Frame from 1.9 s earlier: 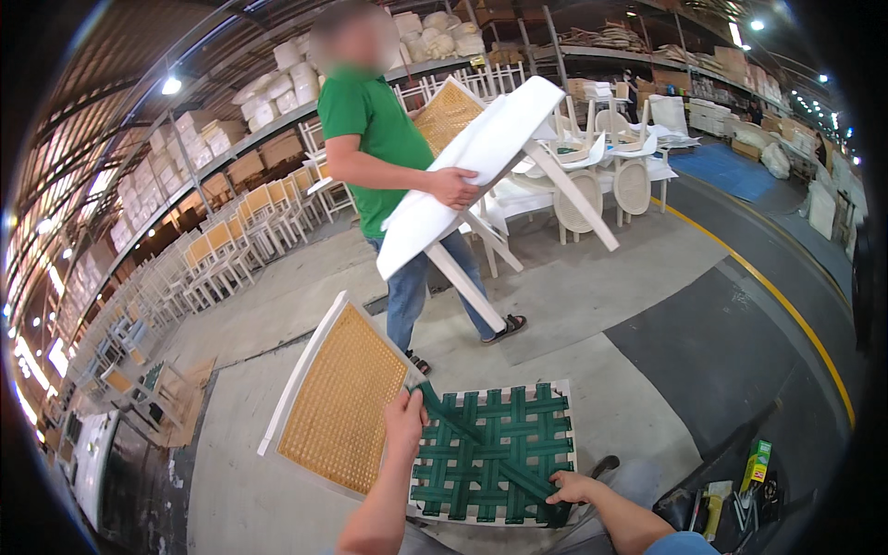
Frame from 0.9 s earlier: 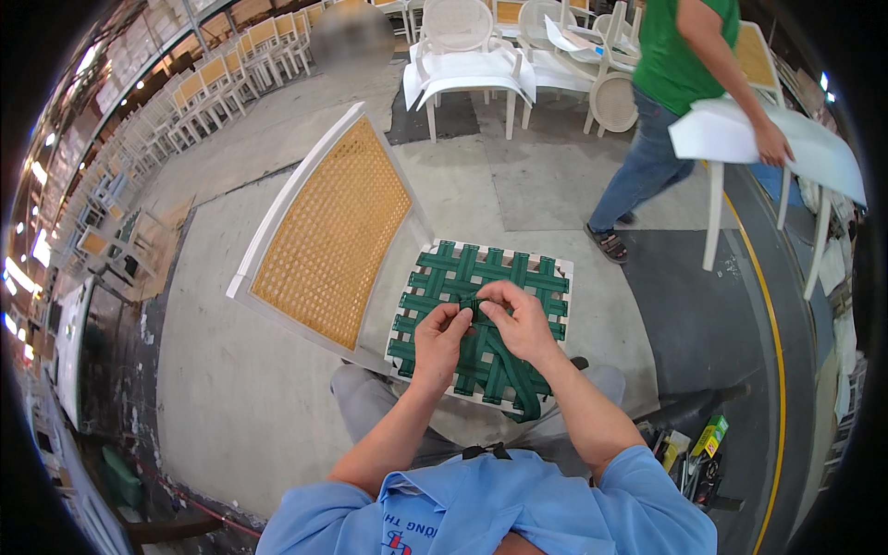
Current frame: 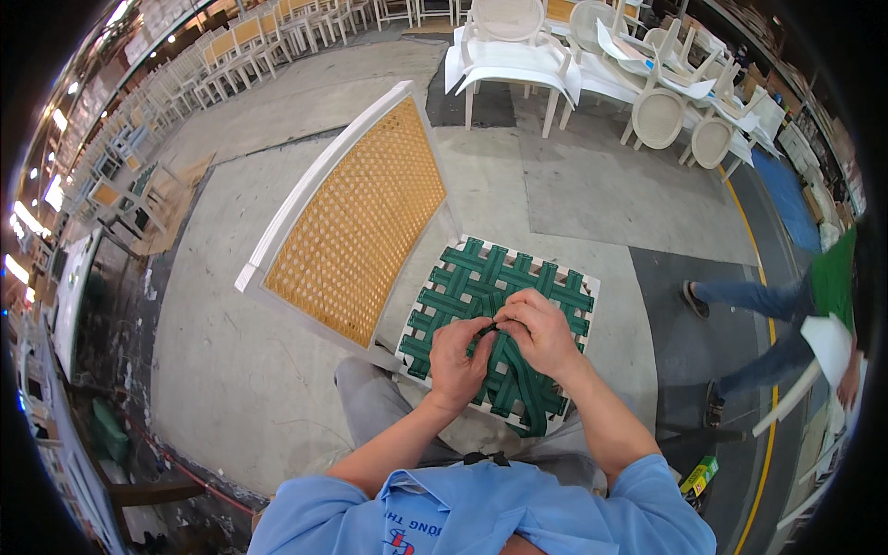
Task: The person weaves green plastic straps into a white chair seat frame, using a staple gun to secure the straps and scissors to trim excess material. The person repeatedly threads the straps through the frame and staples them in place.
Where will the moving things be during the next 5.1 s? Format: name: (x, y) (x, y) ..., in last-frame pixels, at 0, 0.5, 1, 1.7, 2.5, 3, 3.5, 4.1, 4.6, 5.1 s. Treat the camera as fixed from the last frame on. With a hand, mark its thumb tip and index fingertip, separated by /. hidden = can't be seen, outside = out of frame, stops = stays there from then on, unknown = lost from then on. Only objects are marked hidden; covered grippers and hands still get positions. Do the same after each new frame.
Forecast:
green webbing strap: (513, 361) (505, 332) (488, 308) (484, 326) (488, 308) (489, 299) (488, 294) stops
yellow pneumatic staple gun: hidden hidden hidden hidden (692, 437) (497, 213) (471, 223) (470, 227) (466, 229) (477, 229)
left hand: (492, 336)/(486, 318) (488, 335)/(494, 326) (458, 267)/(454, 254) (455, 260)/(448, 247) (459, 254)/(450, 235) (461, 252)/(451, 234) (463, 253)/(453, 235) (458, 253)/(455, 242) stops
right hand: (506, 323)/(505, 316) (491, 285)/(491, 284) (463, 250)/(463, 252) (649, 329)/(646, 328) (674, 444)/(689, 429) (486, 212)/(491, 214) (455, 219)/(462, 224) (452, 224)/(459, 229) (449, 226)/(456, 229) (456, 226)/(464, 228)

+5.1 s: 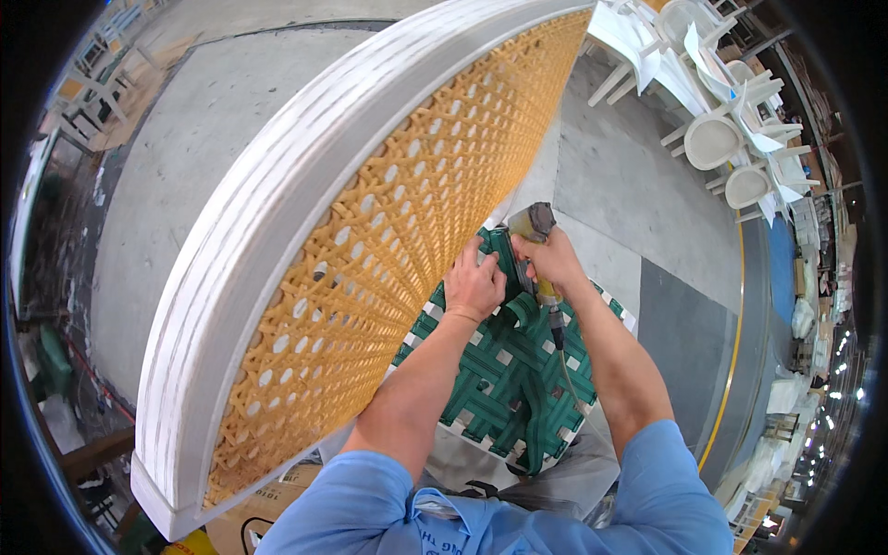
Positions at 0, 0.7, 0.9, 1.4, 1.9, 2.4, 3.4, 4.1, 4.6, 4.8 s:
white chair with cane back: (469, 354) (469, 354) (469, 354) (450, 282) (447, 275) (453, 269) (436, 259) (458, 262) (444, 250) (492, 270)
green webbing strap: (524, 326) (508, 350) (508, 350) (508, 350) (508, 350) (493, 371) (493, 372) (503, 403) (475, 369) (495, 371)
yellow pneumatic staple gun: (537, 250) (659, 539) (614, 531) (606, 535) stops
left hand: (498, 269)/(497, 257) (479, 223)/(476, 202) (464, 312)/(463, 300) (473, 399)/(464, 399) (451, 371)/(445, 362) (491, 421)/(480, 417) (455, 372)/(446, 369) (456, 364)/(442, 373) (450, 363)/(447, 367) (482, 400)/(462, 397)
right hand: (512, 238)/(519, 239) (673, 525)/(663, 526) (636, 524)/(625, 522) (639, 474)/(645, 469) (547, 390)/(554, 374) (535, 388)/(541, 373) (501, 399)/(492, 411) (502, 461)/(492, 465) (476, 440)/(473, 428) (478, 426)/(477, 419)

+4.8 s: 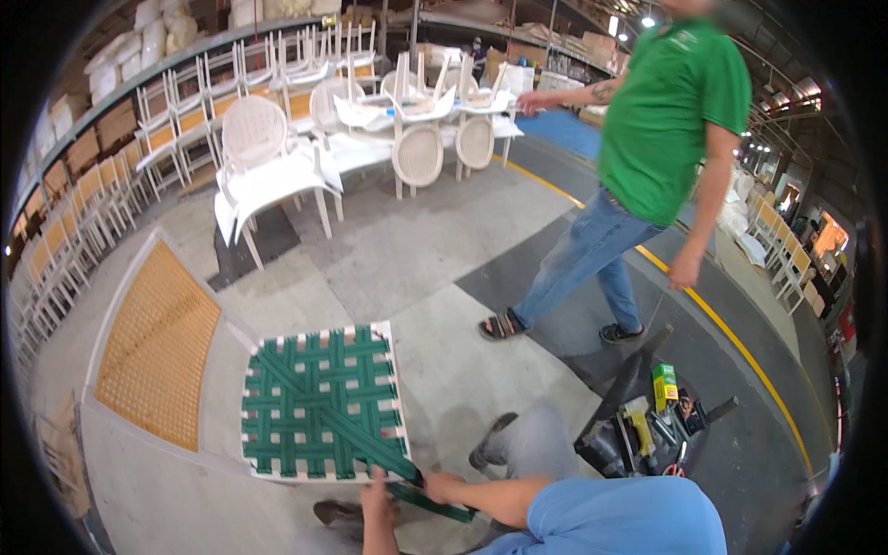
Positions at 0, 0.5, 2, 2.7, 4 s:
white chair with cane back: (284, 395) (265, 407) stops
green webbing strap: (372, 447) (353, 444) (358, 445) (367, 437) (359, 468)
yellow pneumatic staple gun: (640, 430) (640, 430) (534, 412) (405, 453) (409, 448)
left hand: (369, 469)/(373, 482) (408, 470)/(398, 489) (412, 473)/(406, 484) (419, 472)/(414, 474) (346, 437)/(360, 442)
right hand: (416, 488)/(417, 485) (405, 491)/(406, 486) (526, 412)/(528, 404) (385, 459)/(395, 448) (388, 454)/(397, 446)

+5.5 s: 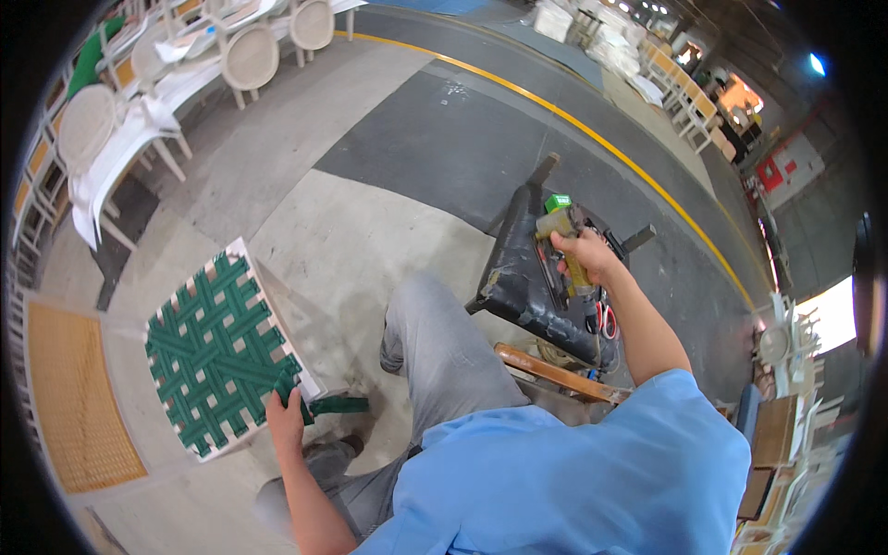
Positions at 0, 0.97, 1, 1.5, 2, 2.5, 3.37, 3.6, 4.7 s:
white chair with cane back: (180, 361) (180, 361) (180, 361) (180, 361) (180, 361) (180, 361) (180, 361) (180, 361) (197, 382)
green webbing strap: (294, 395) (293, 388) (300, 393) (288, 407) (279, 399) (277, 415) (389, 424) (378, 424) (363, 416)
yellow pneumatic staple gun: (566, 250) (534, 277) stops
red-handled scissors: (605, 315) (603, 322) (608, 330) (425, 289) (308, 353) (305, 362) (599, 333) hidden hidden
left hand: (292, 388)/(290, 385) (288, 383)/(276, 388) (289, 383)/(284, 387) (258, 377)/(272, 378) (262, 381)/(275, 385) (256, 395)/(269, 395) (372, 400)/(362, 396) (355, 400)/(355, 395) (336, 411)/(336, 411)
right hand: (543, 237)/(544, 237) (597, 318)/(602, 318) (602, 319)/(604, 320) (440, 305)/(426, 273) (327, 346)/(306, 344) (321, 360)/(303, 353) (604, 312)/(613, 300) (464, 238)/(463, 227) (270, 317)/(279, 326)

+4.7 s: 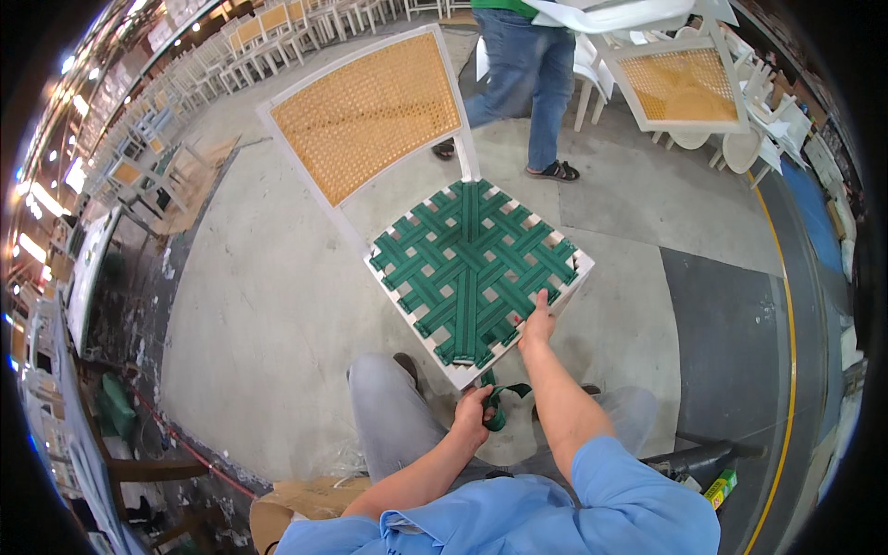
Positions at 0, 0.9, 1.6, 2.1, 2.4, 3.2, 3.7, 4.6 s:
white chair with cane back: (444, 236) (445, 238) (487, 254) (485, 275) (488, 266) stops
green webbing strap: (494, 409) (496, 398) (502, 431) (528, 419) (520, 353) (505, 346) (479, 311) (456, 245)
left hand: (489, 383)/(488, 383) (485, 380)/(493, 377) (515, 404)/(514, 413) (523, 407)/(535, 399) (507, 334)/(515, 318) (483, 310)/(475, 306) (471, 293)/(468, 301) (420, 189)/(425, 204)
right hand: (544, 287)/(536, 295) (553, 249)/(564, 259) (561, 331)/(566, 338) (548, 367)/(549, 380) (536, 364)/(522, 372) (528, 351)/(541, 333) (506, 302)/(475, 313) (488, 384)/(508, 365)

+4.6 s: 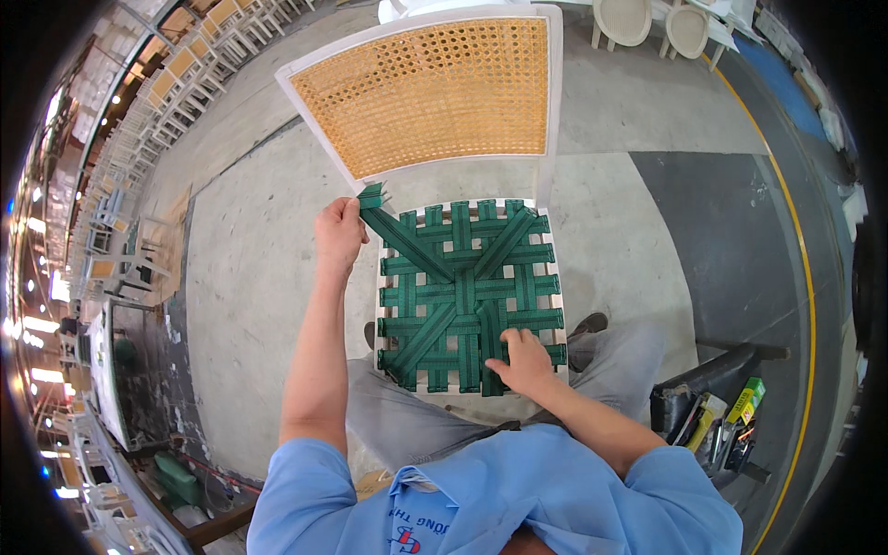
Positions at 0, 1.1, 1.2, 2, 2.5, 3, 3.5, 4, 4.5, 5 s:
green webbing strap: (413, 247) (410, 278) (417, 280) (415, 329) (454, 315) (431, 267) (438, 267) (443, 272) (429, 269) (432, 261)
yellow pneumatic staple gun: (702, 423) (702, 423) (702, 423) (702, 423) (702, 423) (702, 423) (702, 423) (702, 423) (702, 423) (720, 383)
left hand: (358, 205)/(369, 217) (387, 259)/(400, 265) (399, 272)/(413, 278) (389, 310)/(392, 307) (467, 332)/(460, 301) (392, 254)/(377, 247) (416, 257)/(400, 237) (417, 251)/(400, 231) (403, 244)/(391, 229) (408, 244)/(388, 224)
right hand: (489, 366)/(503, 341) (461, 286)/(454, 259) (427, 279)/(422, 260) (409, 307)/(401, 297) (424, 292)/(421, 288) (405, 232)/(408, 230) (398, 230)/(401, 227) (444, 209)/(441, 203) (699, 433)/(709, 434) (710, 389)/(722, 371)

